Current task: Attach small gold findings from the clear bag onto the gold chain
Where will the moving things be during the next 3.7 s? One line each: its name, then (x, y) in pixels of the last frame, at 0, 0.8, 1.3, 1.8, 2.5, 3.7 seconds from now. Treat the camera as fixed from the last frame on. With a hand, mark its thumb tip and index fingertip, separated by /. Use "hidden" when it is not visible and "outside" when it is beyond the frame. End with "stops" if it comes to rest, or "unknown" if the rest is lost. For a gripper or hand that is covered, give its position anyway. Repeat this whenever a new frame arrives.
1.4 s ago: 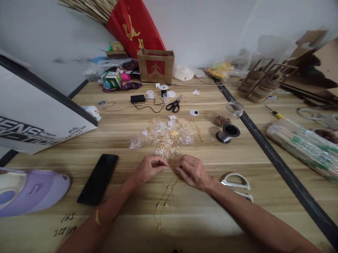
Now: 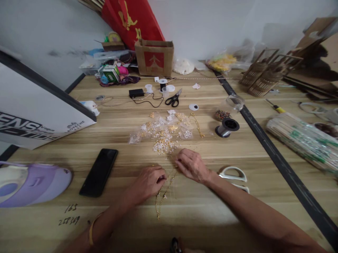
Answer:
left hand: (163, 178)/(164, 183) (173, 180)/(173, 183) (168, 180)/(167, 182) (172, 179)/(171, 183) (165, 160)/(164, 159) (165, 156)/(166, 155)
right hand: (177, 162)/(176, 163) (177, 162)/(177, 163) (177, 162)/(176, 163) (177, 162)/(176, 163) (176, 160)/(175, 161) (170, 160)/(168, 160)

